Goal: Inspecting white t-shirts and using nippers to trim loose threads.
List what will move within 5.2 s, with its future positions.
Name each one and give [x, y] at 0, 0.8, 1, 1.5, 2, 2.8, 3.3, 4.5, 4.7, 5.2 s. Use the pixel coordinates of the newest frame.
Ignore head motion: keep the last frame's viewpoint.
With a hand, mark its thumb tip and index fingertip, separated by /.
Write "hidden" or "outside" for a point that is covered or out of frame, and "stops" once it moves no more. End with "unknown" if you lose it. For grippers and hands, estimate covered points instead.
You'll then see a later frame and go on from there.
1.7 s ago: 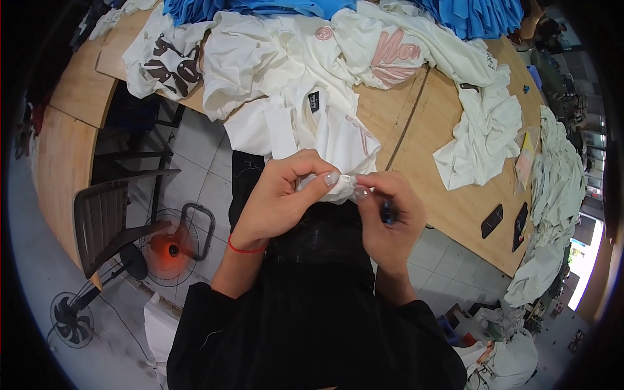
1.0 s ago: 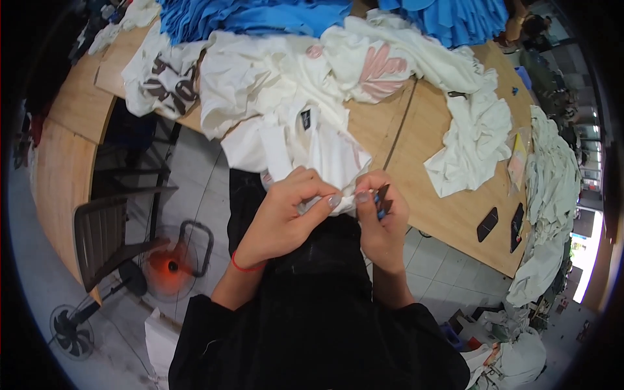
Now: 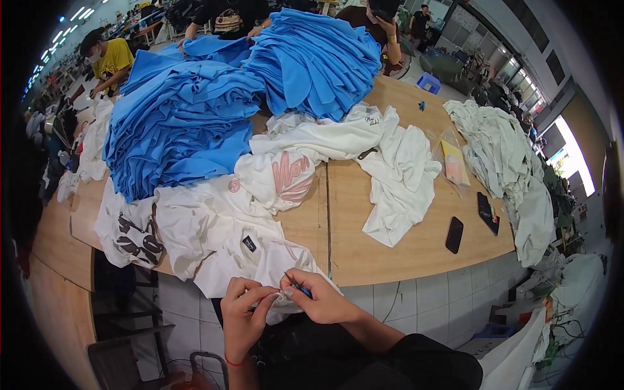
blue-handled thread nippers: [301, 289] [315, 283] [311, 284] [326, 270] [313, 298] [325, 283] [334, 275] [319, 298] [310, 301] [317, 297]
left hand: [275, 297]/[274, 290] [265, 291]/[266, 287] [280, 295]/[278, 289] [273, 293]/[271, 283] [275, 302]/[269, 294] [278, 305]/[271, 297] [276, 306]/[276, 296] [289, 302]/[272, 284] stops
right hand: [286, 291]/[286, 292] [296, 286]/[292, 278] [289, 290]/[286, 285] [305, 270]/[305, 276] [298, 294]/[289, 289] [300, 288]/[298, 289] [313, 277]/[311, 276] [299, 290]/[292, 284] [291, 290]/[288, 286] [299, 292]/[297, 293]

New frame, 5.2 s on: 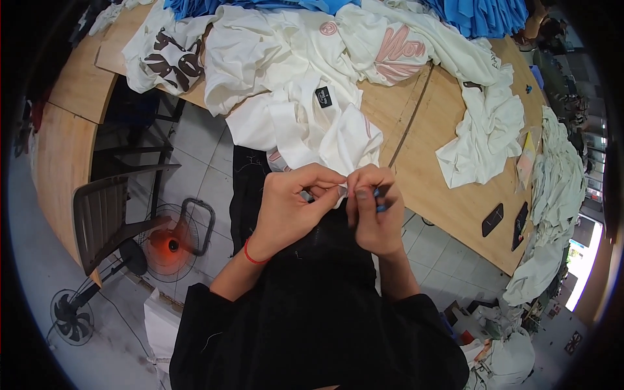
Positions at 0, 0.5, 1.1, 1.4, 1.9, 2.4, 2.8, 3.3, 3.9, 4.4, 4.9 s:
blue-handled thread nippers: [378, 201] [387, 201] [375, 191] [375, 193] [374, 187] [390, 188] [370, 200] [366, 195] [383, 191] [374, 189] [387, 186]
left hand: [334, 190]/[338, 176] [328, 178]/[327, 160] [326, 184]/[328, 167] [324, 187]/[328, 170] [324, 189]/[329, 172] [325, 190]/[329, 171] [329, 190]/[335, 176] [325, 182]/[329, 178] [342, 197]/[341, 167] [331, 191]/[328, 165] [324, 174]/[325, 156]
right hand: [361, 184]/[358, 184] [357, 184]/[361, 170] [347, 182]/[348, 173] [350, 189]/[353, 188] [344, 188]/[344, 183] [359, 187]/[360, 180] [351, 194]/[354, 192] [358, 184]/[359, 183] [349, 187]/[355, 170] [343, 186]/[344, 175] [358, 178]/[361, 172]

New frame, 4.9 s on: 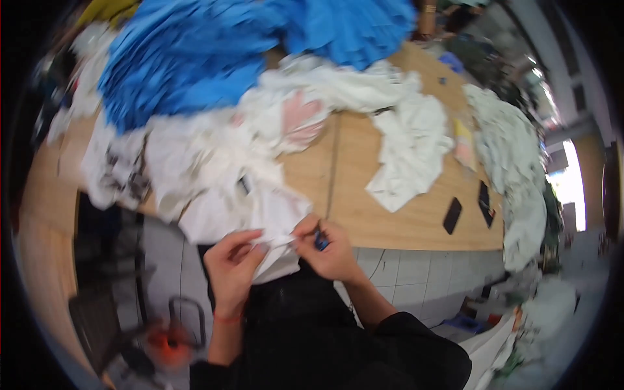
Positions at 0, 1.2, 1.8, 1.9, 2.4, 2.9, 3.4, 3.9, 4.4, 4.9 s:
blue-handled thread nippers: [320, 240] [289, 241] [289, 236] [290, 240] [275, 258] [309, 246] [336, 239] [317, 249] [316, 254] [318, 244]
left hand: [264, 249]/[260, 234] [246, 249]/[245, 249] [249, 237]/[246, 240] [252, 239]/[252, 243] [264, 251]/[266, 239] [271, 246]/[273, 238] [278, 247]/[265, 230] [283, 250]/[269, 235] [277, 243]/[266, 233] [277, 248]/[279, 240]
right hand: [294, 242]/[294, 237] [282, 250]/[283, 245] [297, 240]/[288, 227] [295, 241]/[285, 228] [283, 252]/[273, 237] [297, 228]/[292, 220] [318, 227]/[309, 219] [296, 234]/[300, 233] [293, 244]/[291, 232] [294, 246]/[295, 247]

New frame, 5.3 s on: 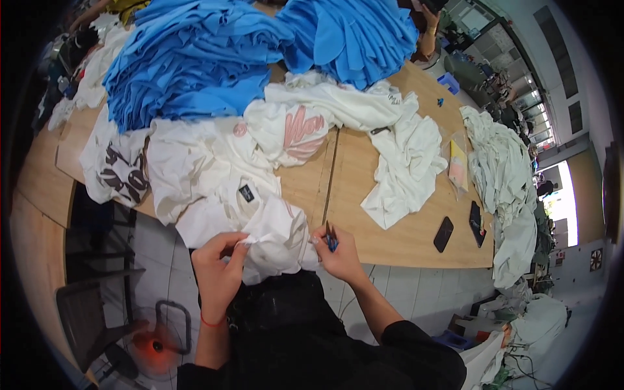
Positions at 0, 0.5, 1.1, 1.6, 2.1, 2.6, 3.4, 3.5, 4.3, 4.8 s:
blue-handled thread nippers: [331, 239] [326, 248] [318, 259] [355, 241] [330, 261] [324, 271] [318, 269] [307, 269] [327, 256] [314, 259]
left hand: [244, 246]/[245, 237] [268, 250]/[269, 241] [267, 249]/[269, 246] [240, 237]/[242, 233] [257, 250]/[260, 247] [279, 257]/[281, 249] [271, 255]/[273, 251] [270, 257]/[273, 252] [261, 250]/[263, 245] [266, 255]/[269, 249]
right hand: [312, 241]/[313, 239] [307, 244]/[309, 246] [297, 253]/[299, 256] [333, 242]/[333, 233] [302, 252]/[305, 251] [297, 255]/[296, 246] [298, 252]/[300, 249] [294, 250]/[294, 248] [297, 252]/[298, 233] [292, 252]/[294, 244]

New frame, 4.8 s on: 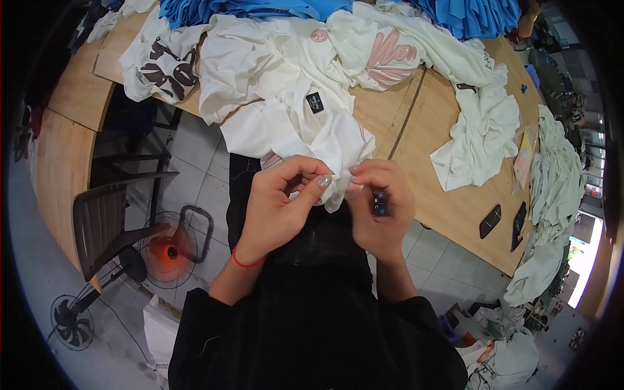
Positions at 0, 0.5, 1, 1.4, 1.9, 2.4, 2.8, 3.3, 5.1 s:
blue-handled thread nippers: [379, 203] [373, 217] [379, 203] [341, 189] [361, 183] [361, 195] [361, 197] [364, 194] [376, 197]
left hand: [325, 181]/[329, 175] [327, 182]/[332, 179] [312, 168]/[316, 164] [322, 182]/[311, 167] [319, 180]/[319, 164] [311, 168]/[311, 162] [314, 177]/[322, 163] [316, 174]/[322, 168] [329, 187]/[335, 163]
right hand: [355, 187]/[362, 178] [353, 193]/[354, 191] [349, 182]/[354, 167] [332, 185]/[330, 173] [340, 184]/[338, 183] [343, 185]/[341, 180] [362, 191]/[357, 187] [348, 191]/[343, 192] [351, 186]/[356, 182]

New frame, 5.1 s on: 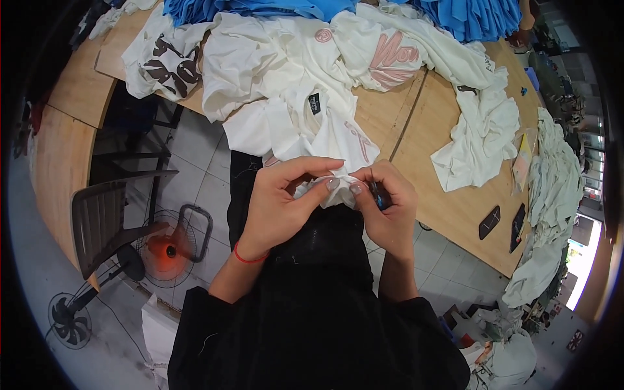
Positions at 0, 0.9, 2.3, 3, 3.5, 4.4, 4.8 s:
white t-shirt with black neck label: [310, 135] [312, 133] [313, 137] [321, 131] [323, 129] [319, 122] [316, 121]
blue-handled thread nippers: [377, 196] [373, 203] [383, 198] [363, 193] [342, 172] [361, 171] [358, 180]
left hand: [331, 185]/[337, 162] [341, 183]/[346, 161] [337, 188]/[344, 171] [330, 174]/[333, 170] [293, 142]/[295, 137] [321, 162]/[316, 144] [327, 168]/[325, 140]
right hand: [353, 185]/[358, 181] [355, 181]/[360, 173] [359, 184]/[362, 172] [350, 188]/[349, 181] [346, 191]/[348, 169] [339, 164]/[335, 151] [336, 173]/[336, 159]

